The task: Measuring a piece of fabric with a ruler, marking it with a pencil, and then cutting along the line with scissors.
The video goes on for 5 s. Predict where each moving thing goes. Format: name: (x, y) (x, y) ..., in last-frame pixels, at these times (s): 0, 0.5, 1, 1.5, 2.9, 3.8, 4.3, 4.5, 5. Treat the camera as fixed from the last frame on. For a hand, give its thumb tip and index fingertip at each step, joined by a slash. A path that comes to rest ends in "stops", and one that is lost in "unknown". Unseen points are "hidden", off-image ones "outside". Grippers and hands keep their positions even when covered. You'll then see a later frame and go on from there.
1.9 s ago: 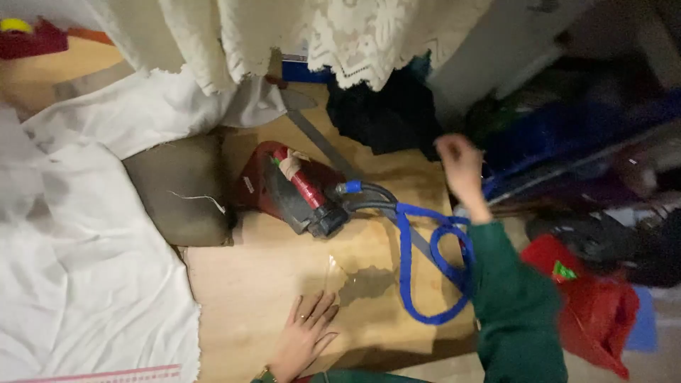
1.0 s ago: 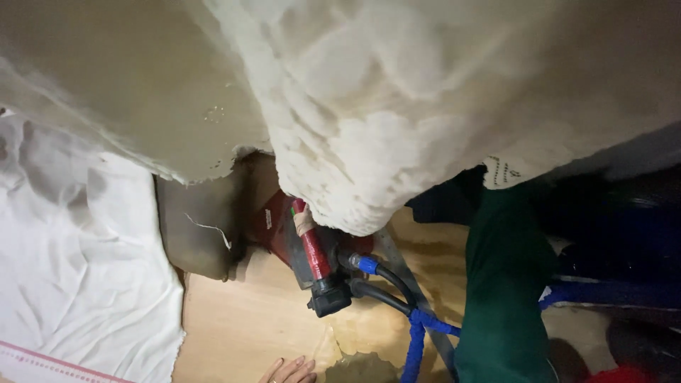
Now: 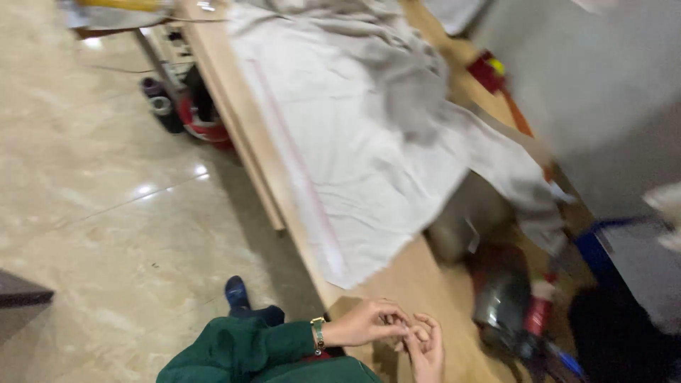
thin black pencil: (409, 329) (223, 210) (227, 87) (230, 75) (234, 109) (234, 56) (234, 52) (241, 66) (238, 68)
left hand: (407, 333)/(409, 325) (198, 203)/(201, 209) (146, 71)/(150, 75) outside (261, 72)/(264, 76) (250, 76)/(267, 106) stops
right hand: (409, 333)/(417, 318) (242, 209)/(241, 217) (228, 88)/(230, 95) (227, 74)/(229, 79) (233, 108)/(242, 103) (233, 55)/(239, 55) (231, 51)/(238, 50) (238, 63)/(243, 62) (227, 69)/(231, 63)

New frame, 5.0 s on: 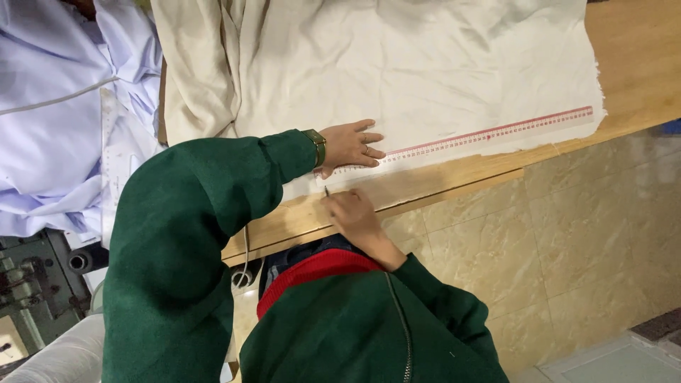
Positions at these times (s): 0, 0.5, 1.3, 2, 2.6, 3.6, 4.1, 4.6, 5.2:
clear ruler with red markings: (450, 146) (450, 146) (450, 146) (450, 146) (452, 145) (493, 134) (510, 130) (523, 125) (524, 126)
thin black pencil: (328, 196) (357, 190) (352, 204) (381, 191) (431, 176) (453, 171) (481, 172) (536, 150) (551, 148)
left hand: (319, 176)/(376, 166) (317, 175)/(376, 164) (317, 174)/(373, 164) (319, 176)/(374, 163) (422, 151)/(443, 150) (449, 150)/(478, 138) (484, 137)/(488, 141) (490, 135)/(508, 135) (497, 130)/(504, 134)
right hand: (328, 210)/(324, 203) (352, 196)/(353, 195) (348, 202)/(347, 202) (377, 190)/(373, 183) (432, 174)/(432, 172) (448, 172)/(449, 171) (475, 166)/(476, 167) (532, 140)/(531, 150) (545, 140)/(546, 146)

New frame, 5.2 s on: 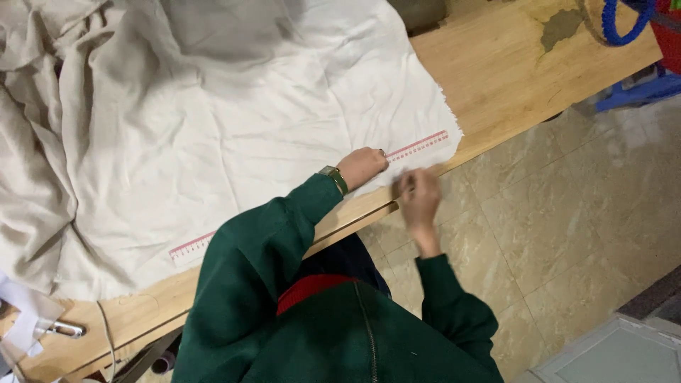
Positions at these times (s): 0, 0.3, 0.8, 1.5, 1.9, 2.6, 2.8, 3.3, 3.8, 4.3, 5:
clear ruler with red markings: (396, 159) (409, 152) (217, 241) (225, 237) (231, 232) (270, 214) (305, 202) (316, 199) (313, 201) (312, 186) (313, 188)
thin black pencil: (408, 183) (415, 181) (428, 173) (468, 152) (464, 152) (484, 146) (472, 138) (459, 146) (462, 148) (468, 133) (466, 138)
left hand: (374, 166)/(382, 169) (390, 160)/(393, 167) (398, 158)/(415, 156) (407, 154)/(426, 151) (408, 152)/(431, 148) (405, 154)/(429, 138) (363, 186)/(371, 171) (194, 268)/(165, 260) (185, 273)/(174, 260) (186, 252)/(174, 242) (187, 253)/(176, 243)
right hand: (402, 176)/(402, 182) (406, 176)/(405, 180) (423, 166)/(422, 170) (463, 151)/(464, 155) (462, 150)/(463, 151) (485, 143)/(478, 143) (472, 138)/(468, 133) (449, 142)/(449, 132) (449, 140)/(448, 133) (454, 126)/(456, 119) (456, 136)/(453, 124)

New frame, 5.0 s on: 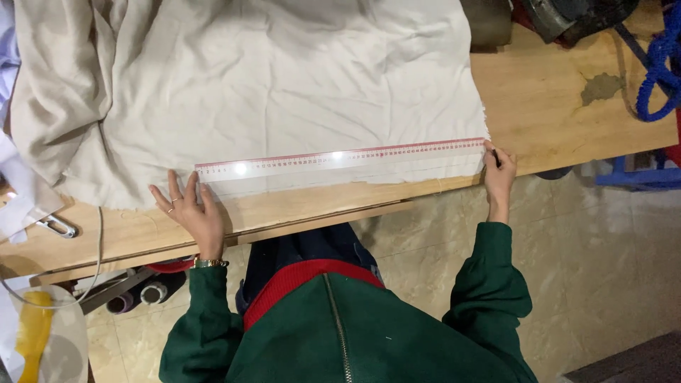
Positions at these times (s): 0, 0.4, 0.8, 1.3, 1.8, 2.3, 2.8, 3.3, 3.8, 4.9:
thin black pencil: (496, 157) (494, 158) (494, 157) (495, 156) (496, 157) (501, 159) (377, 169) (209, 201) (271, 187) (207, 198)
left hand: (204, 186)/(196, 173) (200, 188)/(196, 175) (193, 194)/(196, 175) (200, 189)/(199, 175) (199, 189)/(198, 176) (192, 194)/(190, 177) (208, 186)/(216, 174) (228, 176)/(262, 172) (227, 181)/(263, 172) (233, 181)/(266, 172)
right hand: (486, 153)/(487, 141) (486, 155)/(487, 140) (486, 151)/(485, 138) (486, 157)/(487, 140) (487, 155)/(486, 141) (493, 155)/(491, 144) (387, 168)/(384, 170) (216, 209)/(203, 200) (275, 200)/(269, 195) (214, 208)/(203, 201)

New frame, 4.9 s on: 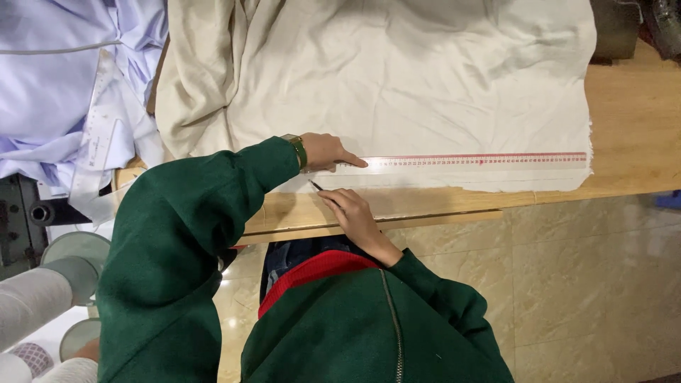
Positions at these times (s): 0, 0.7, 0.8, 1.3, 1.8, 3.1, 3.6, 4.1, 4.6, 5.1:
clear ruler with red markings: (444, 164) (443, 163) (444, 162) (444, 162) (450, 164) (500, 160) (406, 164) (352, 168) (360, 165) (359, 165)
thin black pencil: (321, 190) (315, 187) (316, 186) (416, 188) (510, 185) (533, 177) (519, 186) (530, 192) (565, 182) (572, 181)
left hand: (330, 174)/(363, 167) (330, 172)/(361, 167) (329, 172)/(362, 168) (411, 165)/(407, 168) (424, 166)/(443, 169) (456, 168)/(485, 166) (503, 163)/(513, 168) (515, 165)/(514, 171) (527, 158)/(543, 165) (525, 156)/(543, 164)
right hand: (326, 201)/(318, 192) (309, 202)/(305, 197) (314, 203)/(310, 196) (419, 193)/(410, 188) (514, 185)/(504, 181) (542, 172)/(519, 173) (524, 181)/(512, 183) (528, 184)/(522, 186) (573, 178)/(561, 179) (569, 176)/(561, 178)

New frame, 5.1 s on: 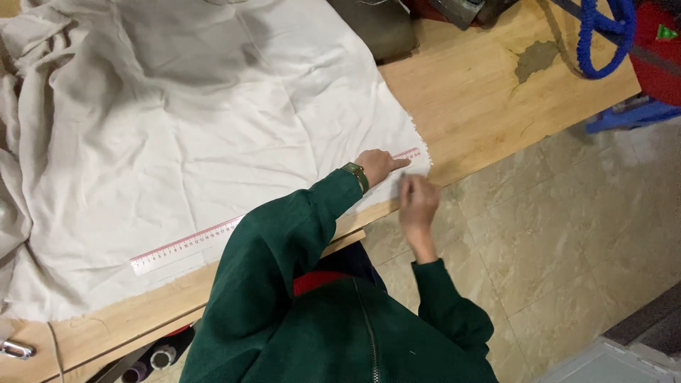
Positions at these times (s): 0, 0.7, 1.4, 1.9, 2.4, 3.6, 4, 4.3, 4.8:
clear ruler with red markings: (223, 231) (280, 210) (287, 222) (240, 237) (246, 222) (249, 219) (235, 234) (240, 227) (235, 248)
thin black pencil: (410, 185) (447, 173) (329, 212) (298, 225) (296, 218) (293, 215) (280, 225) (290, 220) (281, 237)
large off-white fabric: (186, 133) (186, 133) (186, 133) (186, 133) (201, 140) (169, 164) (161, 171) (176, 166) (176, 166)
left hand: (387, 162)/(408, 163) (355, 190)/(360, 181) (285, 229)/(274, 220) (55, 312)/(45, 304) (32, 299)/outside outside outside (68, 313)/(59, 311) (68, 313)/(56, 310)
right hand: (405, 181)/(400, 185) (449, 171)/(441, 162) (325, 221)/(317, 200) (292, 233)/(275, 215) (290, 229)/(280, 210) (287, 226)/(279, 204) (273, 237)/(264, 217) (281, 232)/(274, 212) (271, 249)/(265, 228)

